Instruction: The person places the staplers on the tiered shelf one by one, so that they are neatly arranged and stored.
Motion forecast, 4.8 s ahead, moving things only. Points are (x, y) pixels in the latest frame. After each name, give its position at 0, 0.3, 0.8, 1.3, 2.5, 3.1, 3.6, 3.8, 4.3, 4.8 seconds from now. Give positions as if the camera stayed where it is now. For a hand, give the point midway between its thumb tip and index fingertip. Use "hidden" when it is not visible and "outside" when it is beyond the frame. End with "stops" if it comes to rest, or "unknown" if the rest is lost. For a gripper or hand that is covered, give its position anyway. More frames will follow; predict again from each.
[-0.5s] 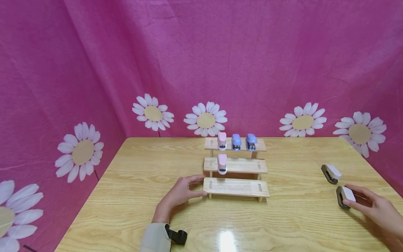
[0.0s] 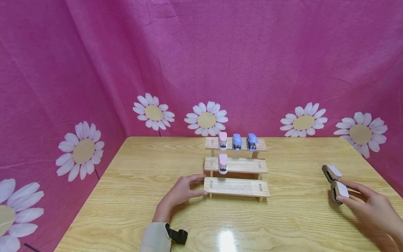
white and gray stapler: (339, 192) (329, 186) (305, 173) (283, 168) (243, 164) (239, 163) stops
right hand: (334, 186) (326, 181) (303, 170) (281, 163) (242, 161) (238, 160) (237, 158) (237, 158) (238, 158) (251, 159)

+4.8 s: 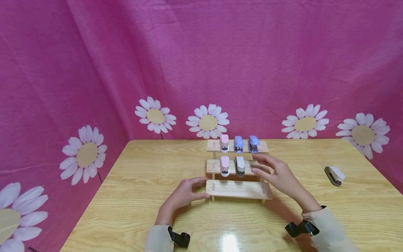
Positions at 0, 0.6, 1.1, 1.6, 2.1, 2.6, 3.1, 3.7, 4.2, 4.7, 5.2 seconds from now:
white and gray stapler: (335, 176) (335, 176) (335, 176) (335, 176) (335, 175) (335, 175) (334, 170) (318, 164) (304, 163) (289, 163) (274, 163)
right hand: (253, 161) (291, 158) (321, 159) (332, 163) (331, 165) (331, 167) (329, 164) (315, 160) (301, 161) (286, 160) (272, 160)

